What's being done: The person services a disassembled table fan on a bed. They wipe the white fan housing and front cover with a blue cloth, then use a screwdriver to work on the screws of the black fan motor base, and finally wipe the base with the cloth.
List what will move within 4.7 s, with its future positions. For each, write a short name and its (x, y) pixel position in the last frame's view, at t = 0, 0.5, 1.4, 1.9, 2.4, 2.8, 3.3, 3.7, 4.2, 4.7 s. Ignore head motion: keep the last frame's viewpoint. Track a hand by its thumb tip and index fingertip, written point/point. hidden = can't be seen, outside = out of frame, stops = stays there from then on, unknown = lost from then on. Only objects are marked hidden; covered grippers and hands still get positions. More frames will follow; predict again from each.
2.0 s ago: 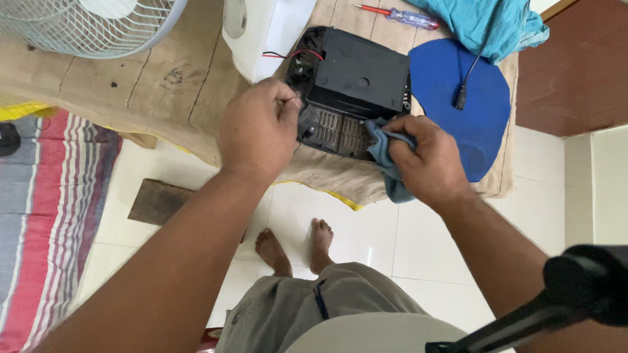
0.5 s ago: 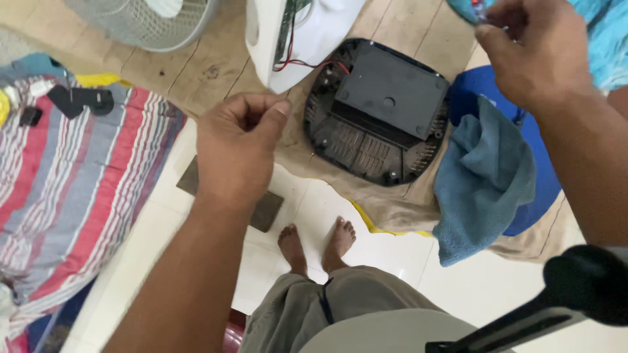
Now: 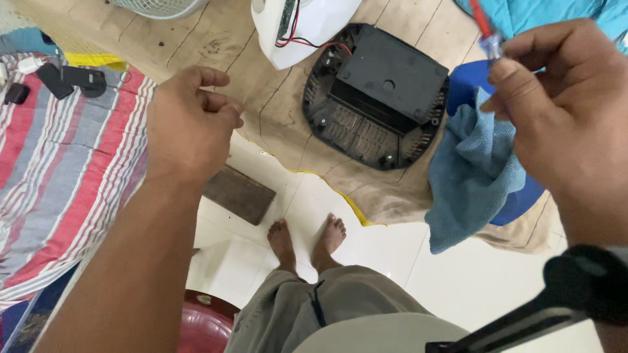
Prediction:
red and clear tester screwdriver: (493, 47) (413, 75) (376, 52) (355, 39) (393, 14) (336, 31) (337, 18) (339, 72) (423, 144) (369, 140)
left hand: (234, 109)/(224, 83) (305, 109)/(293, 89) (335, 122)/(325, 100) (347, 98)/(339, 77) (283, 165)/(275, 159) (266, 155)/(265, 139) (268, 143)/(265, 125) (325, 115)/(323, 111) (302, 141)/(299, 143) (323, 153)/(309, 108)
right hand: (512, 75)/(518, 65) (441, 70)/(441, 54) unknown

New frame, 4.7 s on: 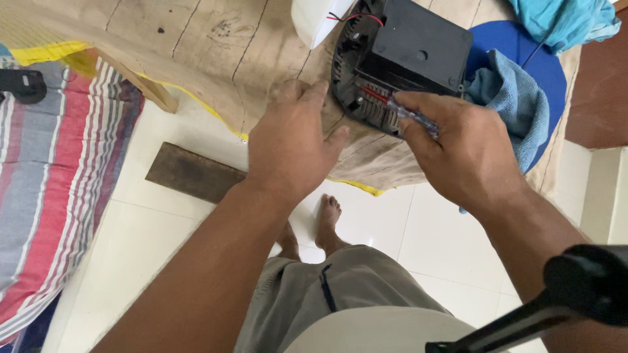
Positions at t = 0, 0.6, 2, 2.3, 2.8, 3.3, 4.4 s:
red and clear tester screwdriver: (402, 111) (406, 110) (433, 120) (436, 126) (440, 132) (440, 148) (449, 124)
left hand: (342, 130)/(321, 86) (348, 131)/(326, 82) (351, 134)/(333, 76) (346, 129)/(332, 80) (338, 126)/(326, 80) (340, 126)/(316, 71) (336, 123)/(326, 78)
right hand: (404, 121)/(404, 92) (416, 122)/(408, 91) (437, 137)/(432, 107) (445, 146)/(441, 114) (448, 152)/(443, 122) (451, 168)/(444, 138) (470, 148)/(457, 133)

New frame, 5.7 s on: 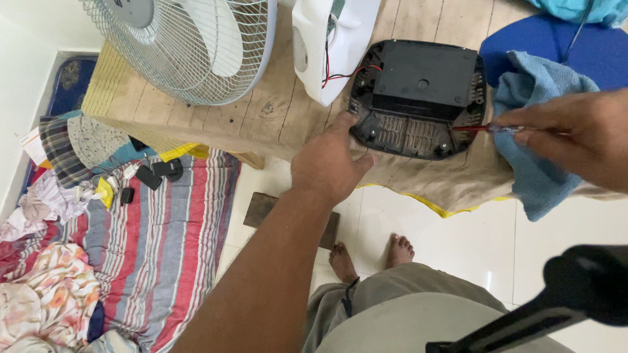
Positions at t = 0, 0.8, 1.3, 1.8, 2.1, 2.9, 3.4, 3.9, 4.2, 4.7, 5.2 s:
red and clear tester screwdriver: (498, 128) (485, 183) (477, 167) (491, 180) (485, 171) (495, 172) (502, 175) (491, 157) (496, 168) (488, 163) (498, 171)
right hand: (527, 140)/(510, 128) (486, 203)/(481, 163) (480, 192)/(479, 155) (489, 201)/(484, 159) (483, 190)/(478, 147) (495, 190)/(487, 156) (502, 187)/(486, 152) (495, 180)/(483, 143) (501, 188)/(485, 150) (491, 181)/(480, 147) (503, 184)/(481, 150)

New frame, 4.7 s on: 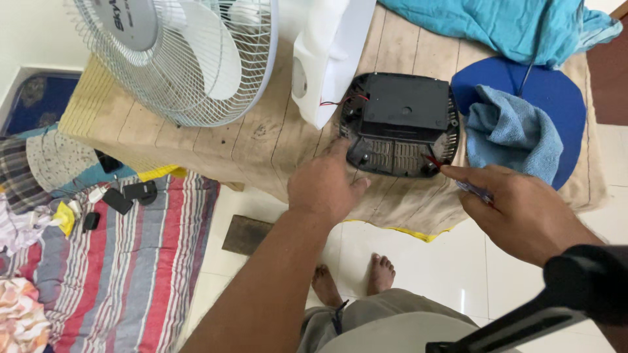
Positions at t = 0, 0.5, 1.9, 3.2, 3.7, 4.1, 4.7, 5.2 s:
red and clear tester screwdriver: (461, 183) (469, 190) (463, 164) (450, 152) (432, 145) (435, 144) (434, 144) (439, 139)
left hand: (365, 183)/(345, 144) (363, 181)/(343, 145) (360, 192)/(340, 142) (381, 190)/(331, 140) (384, 184)/(327, 140) (380, 183)/(327, 139) (379, 189)/(328, 140) (379, 190)/(328, 139)
right hand: (465, 200)/(453, 169) (475, 202)/(454, 173) (489, 188)/(466, 166) (474, 169)/(448, 144) (461, 159)/(432, 136) (455, 159)/(428, 136) (466, 161)/(436, 141) (466, 159)/(438, 136)

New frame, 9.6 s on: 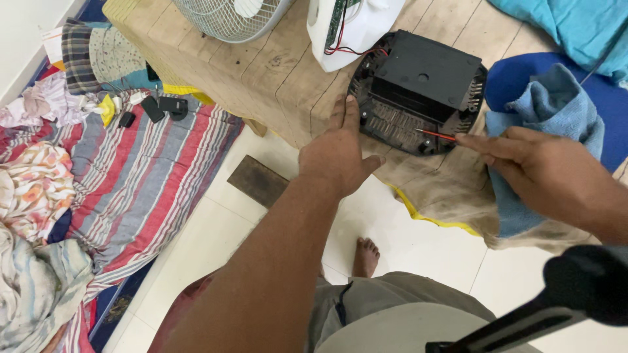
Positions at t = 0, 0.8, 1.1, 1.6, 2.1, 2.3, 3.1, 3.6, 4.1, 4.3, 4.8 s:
red and clear tester screwdriver: (466, 142) (471, 137) (477, 136) (476, 135) (475, 151) (483, 141) (484, 140) (465, 140) (489, 138) (499, 167) (468, 172)
left hand: (378, 163)/(345, 95) (377, 164)/(345, 95) (377, 166)/(346, 95) (378, 166)/(347, 95) (377, 165)/(346, 97) (377, 166)/(346, 96) (402, 161)/(351, 98) (407, 159)/(358, 104) (408, 157)/(360, 107) (404, 159)/(360, 108) (402, 163)/(361, 110)
right hand: (492, 164)/(470, 136) (495, 164)/(473, 136) (499, 159)/(479, 132) (498, 155)/(478, 132) (500, 169)/(476, 144) (505, 166)/(483, 142) (508, 154)/(498, 135) (492, 148)/(472, 133) (520, 147)/(488, 131) (514, 178)/(487, 161) (476, 179)/(460, 163)

